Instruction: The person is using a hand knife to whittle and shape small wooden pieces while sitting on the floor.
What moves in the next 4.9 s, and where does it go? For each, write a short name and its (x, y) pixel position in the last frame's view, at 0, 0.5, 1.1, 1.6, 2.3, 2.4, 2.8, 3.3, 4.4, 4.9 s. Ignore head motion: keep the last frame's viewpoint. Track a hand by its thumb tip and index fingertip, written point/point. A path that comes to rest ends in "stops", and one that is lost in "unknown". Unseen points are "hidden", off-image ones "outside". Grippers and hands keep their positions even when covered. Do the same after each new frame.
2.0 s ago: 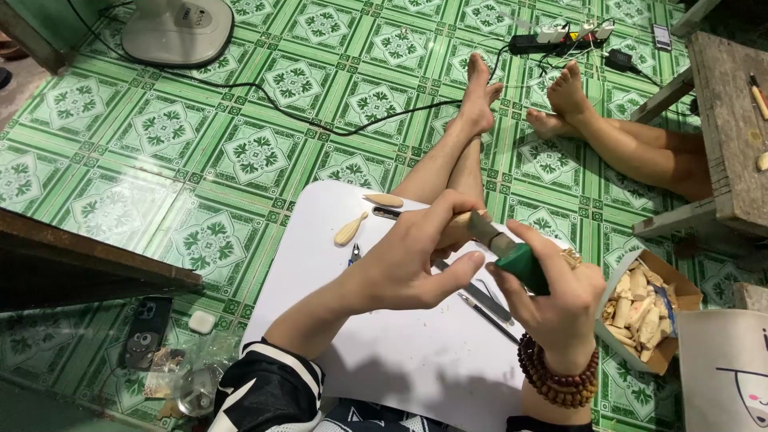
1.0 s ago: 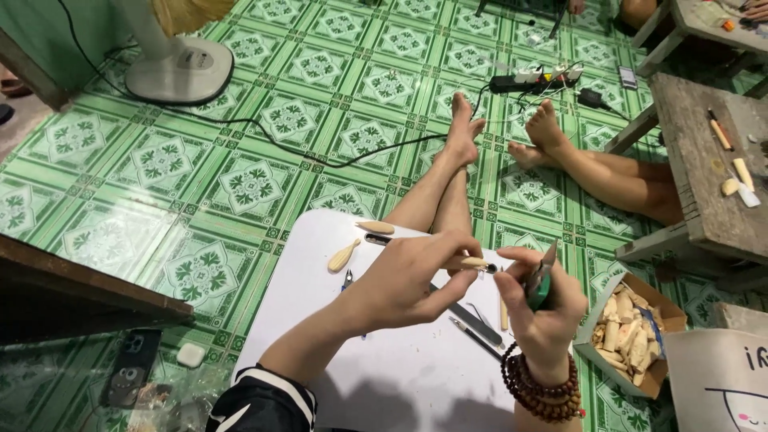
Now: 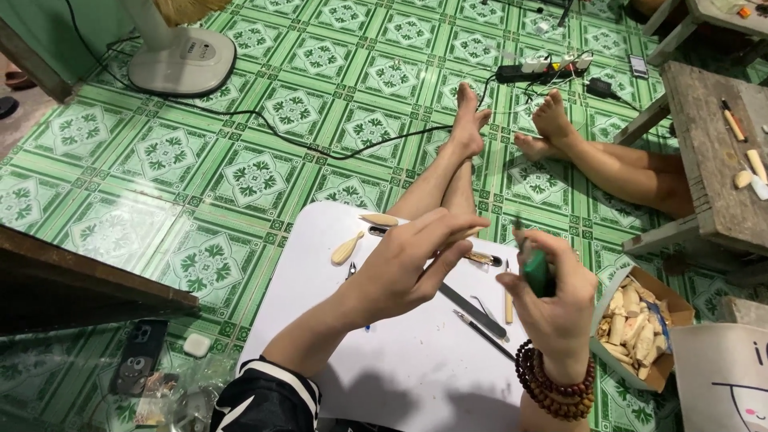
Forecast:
green-handled carving knife: (532, 260) (494, 265) (526, 257) (546, 269) (497, 264) (497, 266) (553, 245) (524, 237) (497, 261) (492, 246)
small pointed wooden piece: (446, 241) (461, 246) (454, 239) (467, 248) (464, 238) (465, 240) (461, 248) (446, 252) (458, 232) (445, 233)
left hand: (467, 245)/(486, 222) (472, 267)/(495, 237) (466, 250)/(470, 227) (470, 254)/(483, 230) (474, 265)/(480, 234) (480, 269)/(477, 239) (479, 259)/(480, 244) (490, 261)/(454, 250) (478, 265)/(474, 231) (474, 245)/(449, 241)
right hand: (502, 281)/(519, 238) (479, 280)/(496, 245) (502, 271)/(520, 235) (501, 264)/(514, 246) (482, 278)/(497, 243) (485, 278)/(496, 242) (535, 246)/(556, 224) (510, 248)/(516, 222) (487, 274)/(497, 237) (481, 259)/(504, 227)

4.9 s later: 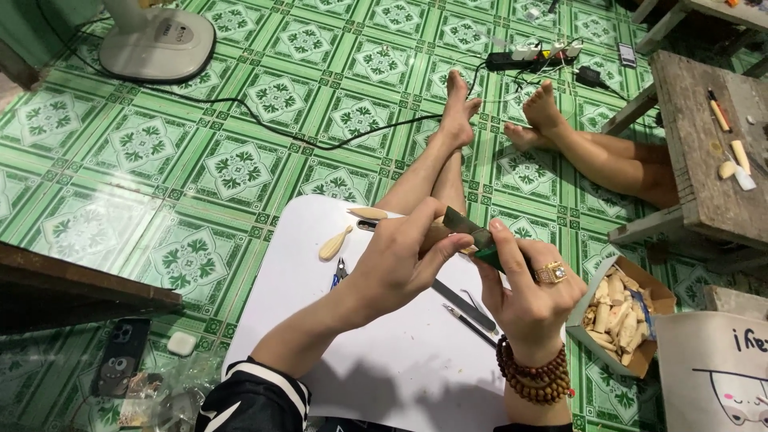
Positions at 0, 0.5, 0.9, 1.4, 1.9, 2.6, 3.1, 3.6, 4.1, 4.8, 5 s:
green-handled carving knife: (485, 241) (475, 246) (476, 243) (510, 242) (496, 249) (482, 252) (483, 253) (483, 253) (478, 254) (526, 236) (533, 242)
small pointed wooden piece: (437, 228) (449, 213) (438, 217) (437, 223) (445, 225) (462, 232) (463, 237) (458, 236) (454, 232) (445, 238) (446, 233)
left hand: (466, 241)/(441, 237) (457, 239)/(466, 201) (453, 239)/(449, 223) (460, 234)/(455, 226) (458, 234)/(464, 227) (472, 264)/(472, 229) (472, 264)/(469, 235) (472, 270)/(467, 238) (471, 267)/(467, 233) (471, 247)/(449, 250) (462, 242)/(461, 233)
right hand: (473, 255)/(497, 222) (468, 260)/(480, 231) (469, 252)/(482, 222) (498, 251)/(518, 222) (483, 262)/(502, 227) (474, 270)/(489, 232) (471, 267)/(492, 235) (470, 267)/(493, 236) (470, 273)/(484, 235) (506, 248)/(534, 220) (510, 251)/(541, 223)

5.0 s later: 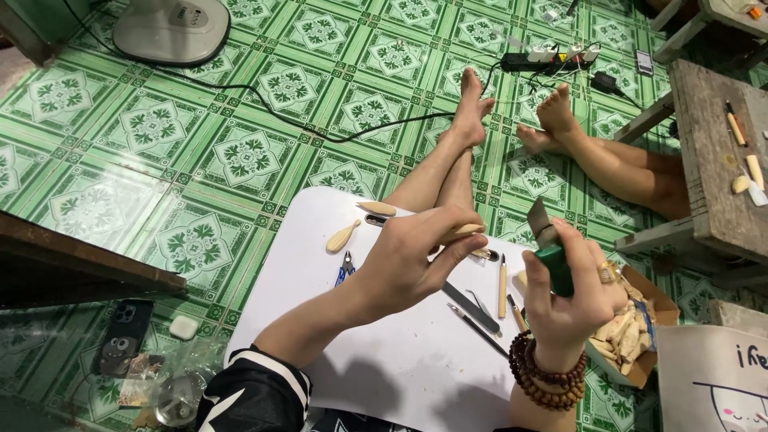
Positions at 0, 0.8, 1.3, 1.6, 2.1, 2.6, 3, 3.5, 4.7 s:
green-handled carving knife: (550, 245) (585, 289) (504, 268) (499, 271) (500, 257) (513, 253) (540, 255) (501, 266) (549, 257)
small pointed wooden piece: (463, 230) (481, 251) (473, 233) (485, 242) (472, 242) (469, 242) (473, 233) (480, 243) (471, 231)
left hand: (480, 241)/(479, 232) (491, 260)/(497, 235) (478, 257)/(494, 226) (491, 276)/(505, 231) (484, 257)/(486, 231) (485, 253)/(478, 240) (475, 231)/(487, 225) (490, 269)/(502, 235) (481, 250)/(483, 232)
right hand: (526, 253)/(559, 226) (535, 266)/(538, 265) (501, 294)/(503, 249) (498, 299)/(503, 246) (488, 278)/(507, 235) (504, 271)/(531, 235) (531, 277)/(534, 235) (483, 288)/(496, 244) (536, 282)/(547, 247)

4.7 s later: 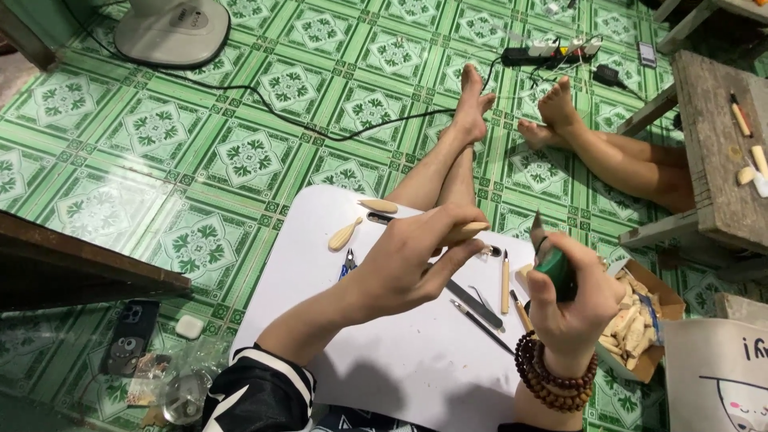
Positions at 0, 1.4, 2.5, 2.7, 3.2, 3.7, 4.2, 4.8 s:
green-handled carving knife: (547, 253) (497, 258) (500, 259) (500, 263) (501, 257) (544, 275) (583, 279) (514, 271)
small pointed wooden piece: (469, 228) (485, 232) (473, 243) (484, 241) (470, 233) (478, 235) (494, 254) (475, 237)
left hand: (479, 247)/(481, 229) (489, 265)/(487, 231) (492, 267)/(481, 238) (492, 276)/(485, 237) (492, 266)/(477, 242) (488, 266)/(490, 226) (490, 265)/(507, 243) (492, 287)/(497, 224)
right hand: (535, 278)/(546, 244) (487, 276)/(503, 241) (488, 276)/(509, 242) (494, 281)/(505, 245) (482, 273)/(512, 242) (528, 279)/(538, 255) (528, 261)/(525, 262) (503, 290)/(509, 244)

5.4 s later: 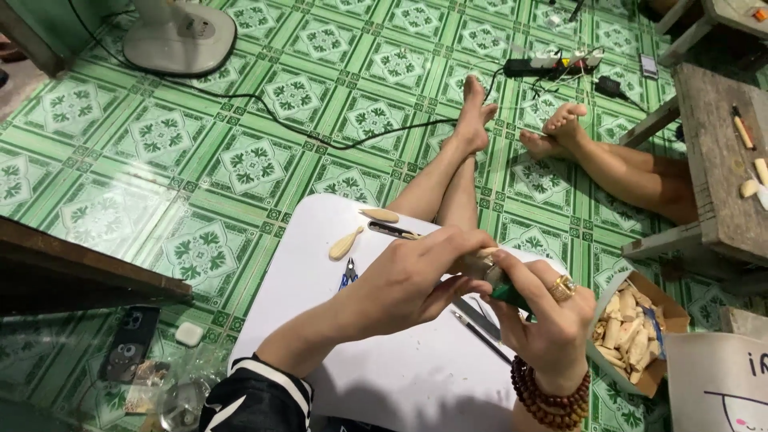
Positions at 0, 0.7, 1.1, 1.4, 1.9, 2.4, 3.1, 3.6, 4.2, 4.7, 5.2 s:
green-handled carving knife: (498, 280) (500, 265) (506, 263) (556, 278) (511, 275) (515, 278) (507, 276) (504, 279) (504, 276) (524, 274) (520, 270)
small pointed wooden piece: (480, 254) (478, 246) (474, 251) (489, 243) (485, 257) (490, 264) (473, 249) (482, 254) (487, 252) (479, 251) (462, 273)
left hand: (485, 285)/(490, 249) (485, 273)/(488, 239) (491, 273)/(488, 244) (485, 256)/(496, 230) (491, 275)/(501, 245) (499, 287)/(508, 250) (472, 259)/(483, 247) (482, 281)/(489, 254) (487, 275)/(494, 244) (497, 288)/(492, 247) (475, 273)/(463, 280)
right hand: (481, 293)/(501, 253) (485, 283)/(508, 244) (487, 278)/(521, 244) (533, 279)/(536, 255) (502, 306)/(508, 254) (496, 296)/(516, 250) (494, 302)/(502, 251) (487, 296)/(512, 253) (486, 294)/(513, 251) (499, 295)/(524, 246) (501, 289)/(520, 245)

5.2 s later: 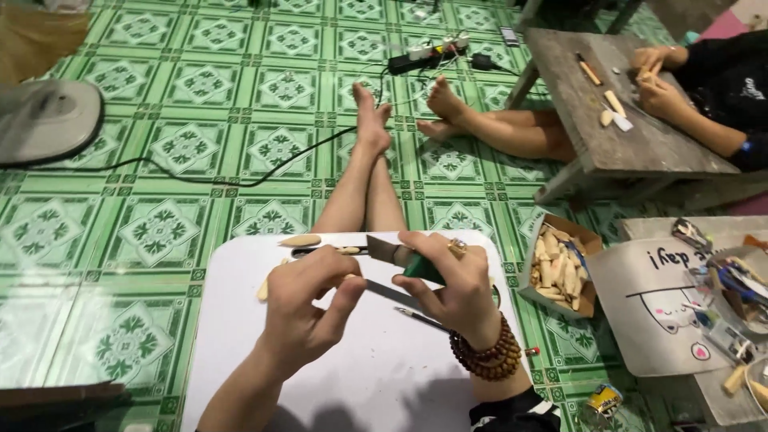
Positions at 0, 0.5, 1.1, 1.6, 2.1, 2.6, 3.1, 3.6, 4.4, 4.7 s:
green-handled carving knife: (409, 258) (410, 256) (426, 271) (418, 280) (419, 274) (434, 263) (411, 259) (402, 260) (443, 250) (416, 257)
small pointed wooden piece: (350, 281) (350, 281) (376, 280) (381, 280) (377, 274) (366, 254) (363, 243) (346, 250) (339, 241) (342, 252)
left hand: (358, 278)/(356, 286) (366, 277)/(356, 286) (370, 268)/(372, 278) (370, 262)/(358, 287) (371, 260)/(365, 276) (370, 256)/(350, 277) (368, 257)/(367, 243) (354, 260)/(347, 277) (340, 249)/(353, 246) (347, 264)/(360, 245)
right hand: (396, 281)/(404, 235) (398, 281)/(404, 232) (389, 291)/(384, 264) (383, 288)/(386, 278) (386, 282)/(386, 270) (404, 265)/(406, 261) (392, 269)/(401, 260) (400, 283)/(394, 255) (440, 273)/(424, 228) (410, 284)/(408, 242)

